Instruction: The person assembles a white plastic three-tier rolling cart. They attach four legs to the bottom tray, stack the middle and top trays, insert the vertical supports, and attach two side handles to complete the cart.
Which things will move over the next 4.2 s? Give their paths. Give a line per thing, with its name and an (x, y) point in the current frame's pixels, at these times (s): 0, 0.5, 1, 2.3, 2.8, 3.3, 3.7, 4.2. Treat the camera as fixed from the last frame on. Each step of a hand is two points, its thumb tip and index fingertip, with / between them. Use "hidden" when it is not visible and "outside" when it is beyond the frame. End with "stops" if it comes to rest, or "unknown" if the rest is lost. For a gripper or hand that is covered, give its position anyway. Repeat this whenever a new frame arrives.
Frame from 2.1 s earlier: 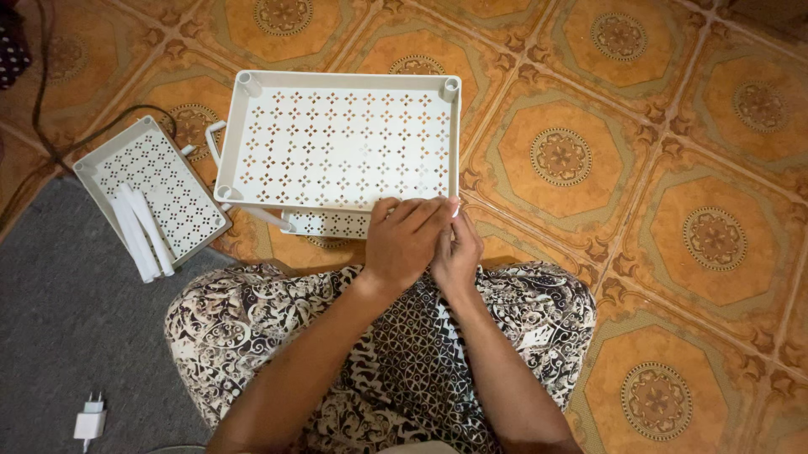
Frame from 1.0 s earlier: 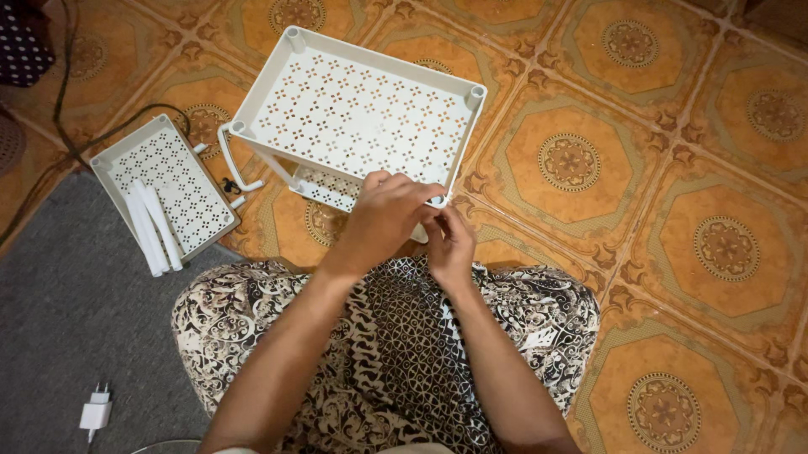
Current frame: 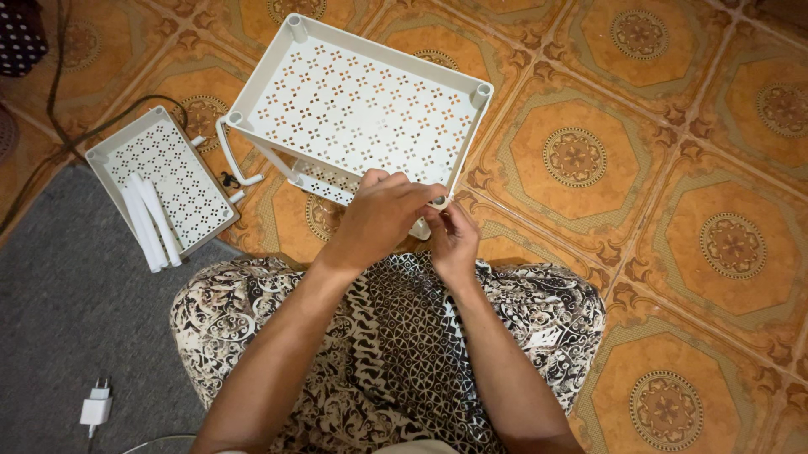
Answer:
left hand: (430, 209)/(444, 189) (430, 215)/(443, 190) (430, 227)/(442, 190) (357, 207)/(364, 186) (403, 218)/(427, 192) stops

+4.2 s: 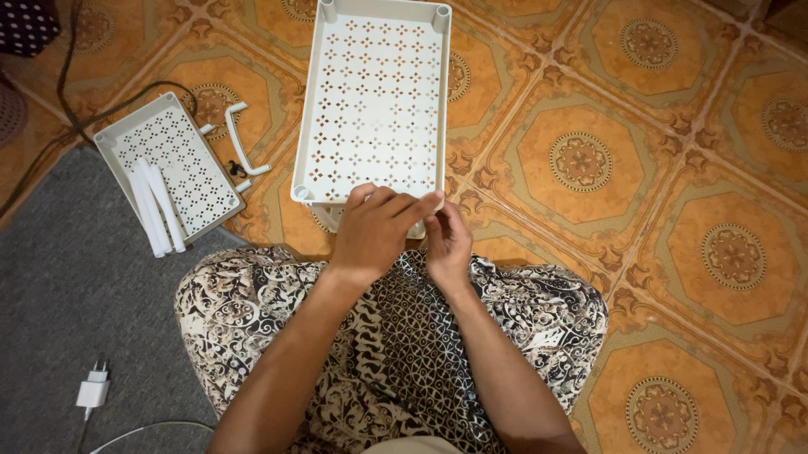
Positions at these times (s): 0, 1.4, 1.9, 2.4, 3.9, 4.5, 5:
left hand: (409, 218)/(437, 196) (411, 216)/(431, 189) (420, 230)/(425, 192) (411, 224)/(425, 191) (411, 226)/(426, 196) (347, 159)/(327, 129) (328, 166)/(312, 127)
right hand: (429, 215)/(427, 198) (428, 216)/(427, 201) (429, 217)/(427, 205) (426, 217)/(426, 205) (443, 205)/(454, 176) (424, 182)/(438, 145) (418, 185)/(430, 141)

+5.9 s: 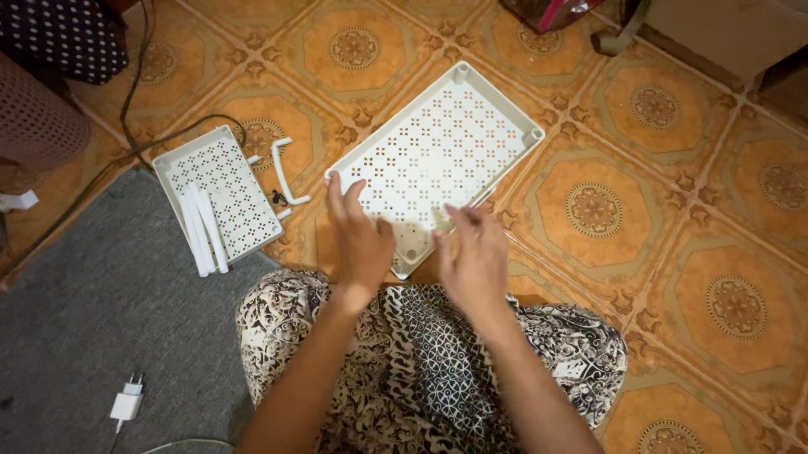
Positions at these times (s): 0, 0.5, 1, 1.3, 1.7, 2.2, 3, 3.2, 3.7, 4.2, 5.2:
white perforated two-tier cart assembly: (433, 164) (440, 184) (448, 188) (443, 196) (431, 222) (422, 231) (431, 210) stops
white plastic support tube: (213, 231) (213, 231) (213, 231) (213, 231) (213, 231) (213, 231) (213, 231) (213, 231) (213, 231) (213, 231) (210, 205)
left hand: (381, 217)/(359, 180) (367, 206)/(350, 187) (381, 198)/(352, 167) (443, 175)/(433, 149) (542, 159)/(537, 158) (528, 171)/(522, 171) (521, 172)/(517, 151) (478, 203)/(473, 174) (301, 246)/(288, 225) (217, 254)/(198, 242) (223, 237)/(220, 233)
right hand: (440, 232)/(451, 211) (516, 209)/(541, 194) (523, 228)/(550, 221) (553, 186)/(559, 178) (537, 171)/(529, 168) (539, 181)/(524, 186) (541, 173)/(553, 149) (492, 203)/(508, 166) (318, 256)/(312, 220) (221, 250)/(210, 215) (235, 236)/(236, 220)

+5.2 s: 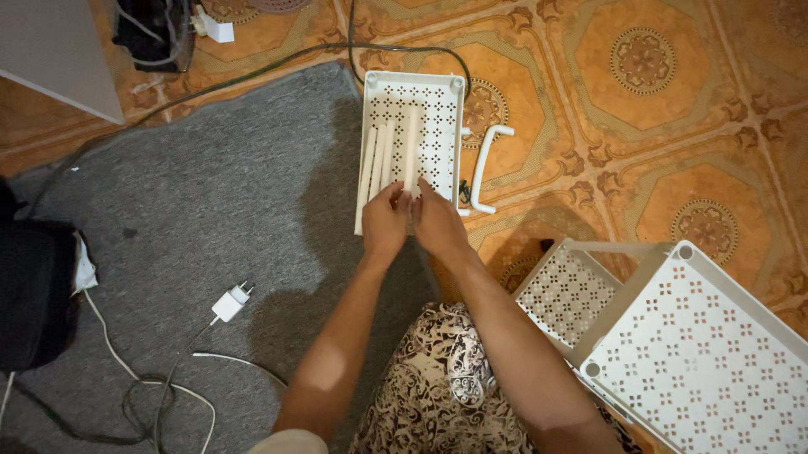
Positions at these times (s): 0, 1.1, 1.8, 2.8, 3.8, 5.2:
white perforated two-tier cart assembly: (701, 366) (701, 366) (725, 363) (718, 361) (708, 341) (721, 346)
white plastic support tube: (412, 151) (727, 260) (715, 329) (690, 360) (685, 350) (731, 418)
left hand: (406, 194)/(400, 184) (573, 315)/(594, 293) (588, 327)/(611, 309) (594, 351)/(619, 310) (573, 327)/(584, 298) (492, 306)/(501, 282)
right hand: (416, 199)/(421, 179) (609, 310)/(624, 283) (618, 332)/(627, 310) (607, 344)/(614, 314) (593, 324)/(611, 322) (517, 333)/(532, 321)

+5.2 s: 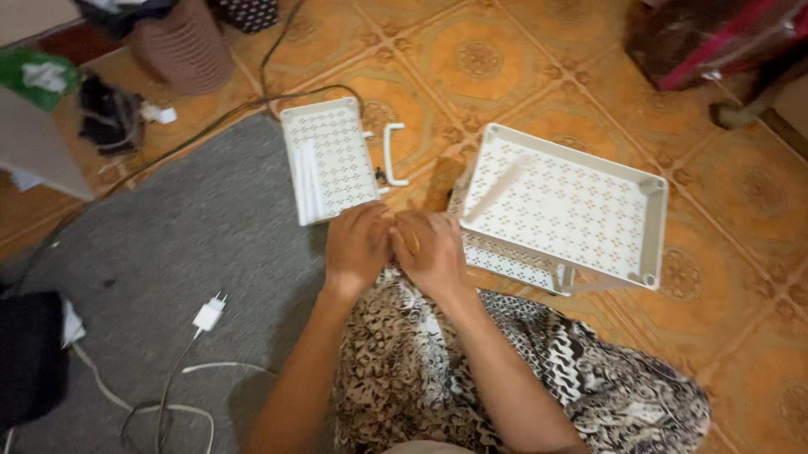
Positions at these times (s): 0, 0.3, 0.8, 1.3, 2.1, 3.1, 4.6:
white perforated two-tier cart assembly: (563, 209) (563, 209) (563, 209) (563, 209) (563, 209) (563, 209) (534, 214)
white plastic support tube: (309, 180) (309, 180) (309, 180) (311, 179) (304, 150) (405, 221) (713, 264)
left hand: (386, 231)/(384, 209) (329, 223)/(321, 206) (301, 213)/(296, 206) (318, 216)/(307, 207) (313, 197)/(307, 190) (415, 269)/(409, 242) (636, 289)/(656, 267)
right hand: (397, 232)/(401, 218) (329, 218)/(334, 195) (321, 207)/(321, 191) (324, 210)/(324, 195) (312, 186)/(314, 177) (417, 264)/(417, 239) (671, 285)/(681, 265)

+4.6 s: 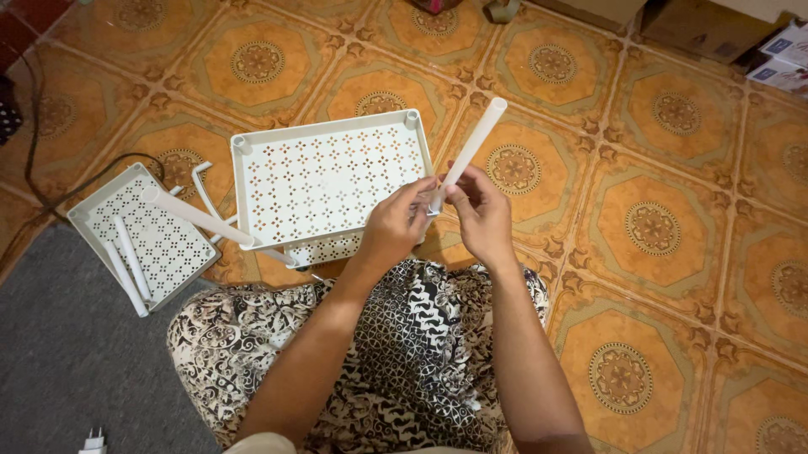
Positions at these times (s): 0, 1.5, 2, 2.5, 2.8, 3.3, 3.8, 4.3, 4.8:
white perforated two-tier cart assembly: (333, 180) (335, 178) (332, 176) (332, 178) (332, 178) (336, 163) (342, 144) (376, 119) (366, 128)
white plastic support tube: (468, 153) (455, 171) (449, 167) (450, 169) (447, 171) (417, 204) (374, 201) (316, 154) (316, 154)
left hand: (426, 205)/(430, 178) (434, 217)/(430, 204) (431, 214)/(430, 203) (436, 213)/(433, 202) (433, 215)/(426, 198) (414, 234)/(409, 223) (385, 231)/(380, 222) (360, 218)/(344, 205) (371, 214)/(357, 203)
right hand: (449, 187)/(450, 165) (436, 196)/(446, 189) (431, 199)/(437, 178) (429, 199)/(438, 188) (424, 202)/(427, 183) (423, 206)/(421, 198) (400, 208)/(409, 195) (393, 201)/(386, 186) (407, 175)/(390, 162)

